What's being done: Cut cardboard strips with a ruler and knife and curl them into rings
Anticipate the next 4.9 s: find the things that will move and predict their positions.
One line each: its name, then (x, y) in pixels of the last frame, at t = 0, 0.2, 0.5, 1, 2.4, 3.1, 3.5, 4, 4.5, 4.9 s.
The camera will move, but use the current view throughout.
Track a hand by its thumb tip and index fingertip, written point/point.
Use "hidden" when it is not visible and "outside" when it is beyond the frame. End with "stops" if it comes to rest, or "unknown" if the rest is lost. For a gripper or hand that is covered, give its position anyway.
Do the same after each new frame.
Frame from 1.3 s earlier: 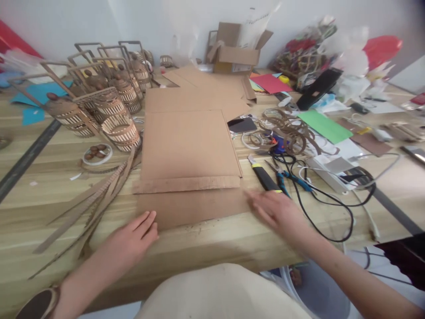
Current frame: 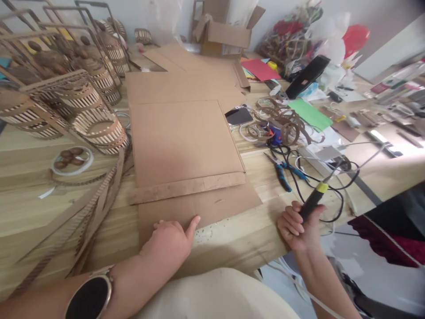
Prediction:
yellow and black utility knife: (313, 199) (301, 196) (292, 197) (284, 197) (282, 207) (275, 199) (277, 199) (275, 199) (278, 202) (276, 197)
large cardboard sheet: (185, 149) (183, 148) (187, 149) (191, 147) (191, 143) (191, 143) (191, 143) (191, 143) (190, 142) (190, 139)
right hand: (322, 203)/(295, 212) (311, 198)/(290, 199) (291, 201)/(285, 189) (281, 200)/(270, 189) (277, 208)/(264, 196) (270, 202)/(260, 189) (271, 203)/(260, 190) (271, 205)/(261, 192) (273, 206)/(263, 193) (270, 200)/(262, 188)

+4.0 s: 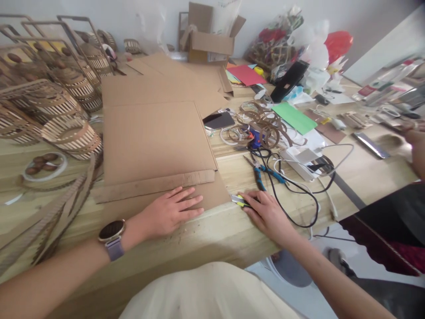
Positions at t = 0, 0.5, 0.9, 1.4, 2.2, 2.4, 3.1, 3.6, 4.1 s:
yellow and black utility knife: (244, 203) (247, 205) (245, 199) (244, 201) (237, 205) (240, 201) (237, 201) (235, 206) (228, 203)
left hand: (184, 215)/(202, 212) (185, 214)/(202, 210) (192, 211)/(205, 201) (184, 209)/(195, 199) (185, 207)/(197, 198) (188, 204)/(198, 194) (179, 203)/(190, 191) unknown
right hand: (246, 208)/(238, 195) (248, 210)/(240, 196) (245, 204)/(240, 191) (245, 206)/(241, 192) (237, 211)/(234, 196) (238, 205)/(235, 192) (237, 208)/(233, 193) (234, 210)/(229, 195) (230, 210)/(225, 197)

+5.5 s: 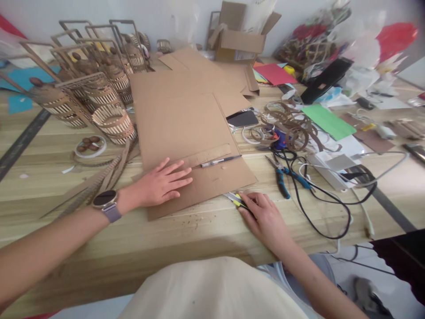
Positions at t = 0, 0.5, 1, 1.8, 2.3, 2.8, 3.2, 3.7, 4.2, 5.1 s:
yellow and black utility knife: (240, 203) (244, 202) (240, 200) (238, 206) (232, 207) (230, 202) (221, 207) (217, 216) (206, 214) (197, 216)
left hand: (182, 194)/(194, 181) (183, 194)/(194, 182) (183, 193)/(195, 182) (183, 194)/(194, 184) (184, 193)/(195, 184) (190, 189)/(199, 178) (189, 187)/(199, 178) (185, 184)/(197, 178) unknown
right hand: (241, 208)/(237, 194) (244, 205)/(240, 192) (242, 207)/(237, 193) (239, 211)/(236, 196) (233, 214)/(228, 199) (230, 208)/(226, 194) (221, 212)/(217, 198) (217, 219)/(214, 204) (208, 220)/(205, 205) (199, 223)/(194, 209)

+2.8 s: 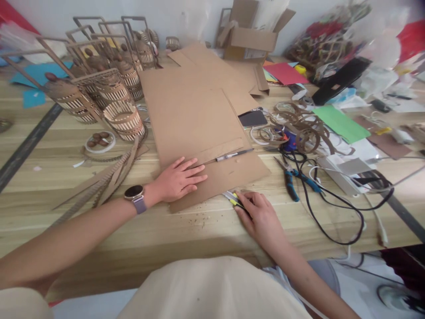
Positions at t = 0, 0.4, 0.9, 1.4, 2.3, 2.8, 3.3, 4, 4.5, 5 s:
yellow and black utility knife: (237, 202) (228, 207) (224, 216) (213, 214) (204, 215) (203, 224) (202, 219) (202, 223) (203, 229) (200, 228)
right hand: (237, 209)/(234, 194) (228, 212)/(224, 198) (224, 219)/(221, 204) (215, 219)/(212, 204) (206, 222)/(201, 208) (205, 225)/(199, 211) (206, 223)/(198, 211) (205, 229)/(197, 216) (205, 234)/(200, 226) (204, 235)/(199, 227)

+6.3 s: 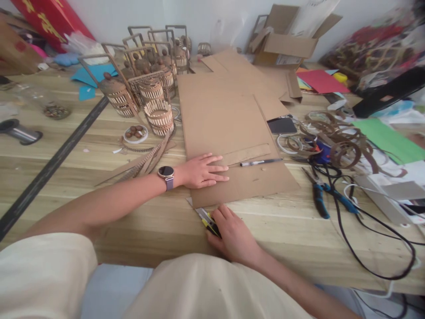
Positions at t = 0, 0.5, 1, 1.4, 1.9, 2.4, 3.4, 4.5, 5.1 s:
yellow and black utility knife: (210, 223) (207, 223) (202, 234) (214, 233) (226, 237) (226, 237) (226, 237) (226, 237) (218, 235)
narrow cardboard strip: hidden hidden hidden hidden hidden (236, 194) (254, 158) (221, 159) (221, 157)
left hand: (215, 183)/(227, 180) (215, 183)/(227, 180) (214, 182)/(227, 180) (217, 191)/(225, 182) (209, 204)/(213, 184) (201, 178)/(210, 174) (242, 204)/(243, 202) (218, 181)/(222, 190) (222, 180)/(221, 181)
right hand: (214, 229)/(211, 227) (209, 226)/(209, 226) (207, 241)/(206, 236) (223, 233)/(216, 210) (283, 180)/(284, 173) (285, 184)/(281, 185) (252, 172)/(249, 180) unknown

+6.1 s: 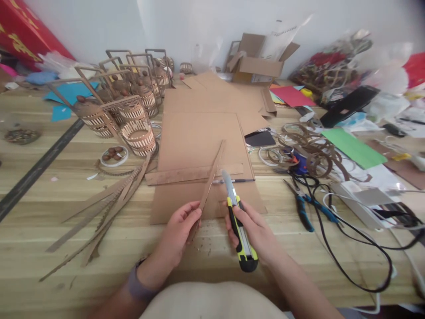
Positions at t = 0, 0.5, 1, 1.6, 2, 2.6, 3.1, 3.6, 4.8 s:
yellow and black utility knife: (239, 226) (231, 214) (221, 214) (223, 215) (227, 212) (221, 215) (221, 215) (222, 216) (225, 213)
narrow cardboard strip: (209, 184) (206, 188) (208, 189) (209, 190) (205, 191) (201, 192) stops
right hand: (231, 206)/(229, 210) (226, 227)/(219, 203) (217, 219)/(216, 205) (219, 219)/(217, 205) (222, 217)/(220, 202) (216, 221)/(216, 205) (217, 221)/(214, 206) (218, 222)/(215, 205) (220, 218)/(218, 201)

